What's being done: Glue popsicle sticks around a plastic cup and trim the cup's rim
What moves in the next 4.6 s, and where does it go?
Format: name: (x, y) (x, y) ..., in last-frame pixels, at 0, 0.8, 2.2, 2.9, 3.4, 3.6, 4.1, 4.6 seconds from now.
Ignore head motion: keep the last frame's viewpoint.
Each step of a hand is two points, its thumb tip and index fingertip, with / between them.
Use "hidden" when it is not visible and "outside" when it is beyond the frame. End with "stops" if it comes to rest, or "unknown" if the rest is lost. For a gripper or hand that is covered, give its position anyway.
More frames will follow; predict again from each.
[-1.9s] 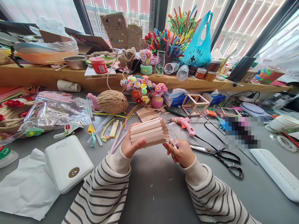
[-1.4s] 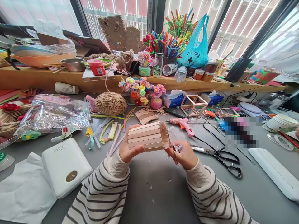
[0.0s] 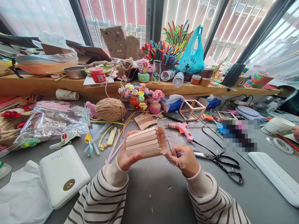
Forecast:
right hand: (163, 152)/(177, 162) (165, 154)/(176, 162) (166, 151)/(176, 162) (168, 151)/(176, 160) (165, 149)/(175, 161) (163, 151)/(173, 160) (165, 149)/(175, 161) (160, 153)/(170, 162)

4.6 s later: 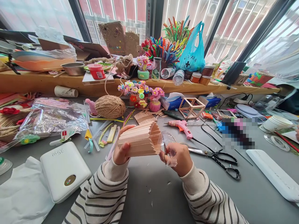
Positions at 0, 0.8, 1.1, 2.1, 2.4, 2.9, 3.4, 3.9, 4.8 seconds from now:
left hand: (127, 143)/(133, 127) (127, 141)/(134, 128) (127, 139)/(135, 128) (130, 134)/(138, 129) (129, 134)/(137, 129) (131, 132)/(142, 130) (131, 134)/(139, 130) stops
right hand: (160, 150)/(169, 158) (160, 151)/(174, 158) (161, 149)/(174, 159) (159, 150)/(175, 157) (159, 151)/(173, 156) (159, 155)/(171, 157) (160, 152)/(175, 157) stops

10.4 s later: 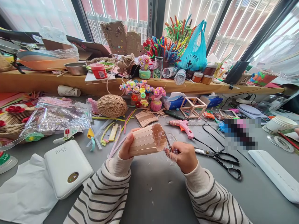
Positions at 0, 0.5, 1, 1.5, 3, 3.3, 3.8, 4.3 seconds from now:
plastic cup covered in popsicle sticks: (147, 140) (146, 140) (147, 141) (147, 140) (147, 141) (147, 141) (147, 141) (139, 138)
small metal scissors: (170, 147) (169, 146) (169, 148) (169, 148) (169, 147) (169, 147) (169, 146) (181, 143)
left hand: (134, 132)/(144, 130) (133, 132)/(142, 130) (133, 136)/(141, 129) (133, 133)/(142, 130) (133, 135)/(143, 130) (133, 134)/(143, 130) (134, 133)/(144, 130) (127, 130)/(140, 130)
right hand: (165, 146)/(175, 156) (163, 148)/(175, 157) (163, 149)/(173, 157) (163, 147)/(173, 156) (165, 147)/(175, 157) (165, 147)/(175, 157) (166, 147)/(175, 157) (172, 149)/(187, 157)

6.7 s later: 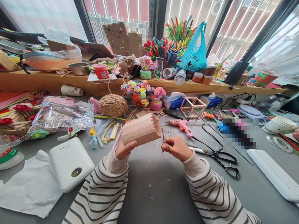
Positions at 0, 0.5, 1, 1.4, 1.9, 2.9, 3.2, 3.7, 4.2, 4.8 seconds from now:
plastic cup covered in popsicle sticks: (142, 130) (145, 132) (147, 135) (146, 135) (148, 134) (148, 135) (148, 137) (144, 135) (147, 136) (143, 132)
small metal scissors: (164, 139) (166, 141) (168, 142) (167, 141) (168, 141) (169, 140) (171, 140) (170, 139) (171, 140) (165, 138)
left hand: (136, 140)/(135, 120) (139, 143)/(139, 122) (142, 148)/(140, 125) (144, 149)/(142, 124) (144, 149)/(141, 125) (140, 147)/(141, 126) (139, 145)/(142, 126) (137, 138)/(148, 125) (136, 140)/(146, 127) (131, 136)/(133, 121)
right hand: (157, 146)/(164, 153) (157, 145)/(168, 151) (159, 145)/(171, 149) (164, 144)/(171, 148) (163, 143)/(171, 147) (164, 144)/(172, 147) (166, 143)/(177, 147) (164, 141)/(177, 147) (165, 141)/(176, 149) (159, 140)/(172, 150)

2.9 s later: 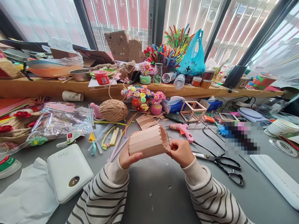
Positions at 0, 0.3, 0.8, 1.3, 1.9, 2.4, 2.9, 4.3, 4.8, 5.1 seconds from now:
plastic cup covered in popsicle sticks: (149, 141) (148, 142) (144, 141) (147, 142) (143, 138) (142, 141) (141, 141) (144, 142) stops
left hand: (140, 153)/(141, 131) (139, 152)/(142, 131) (137, 145)/(148, 130) (136, 146)/(146, 133) (131, 142)/(133, 126) (130, 142)/(136, 131) (126, 138)/(134, 130) (130, 139)/(137, 132) stops
right hand: (165, 149)/(173, 153) (167, 148)/(178, 153) (165, 146)/(178, 153) (166, 146)/(177, 154) (160, 146)/(173, 156) (160, 148)/(170, 156) (160, 146)/(172, 156) (160, 147)/(171, 155) (162, 143)/(171, 155) (160, 147)/(171, 155)

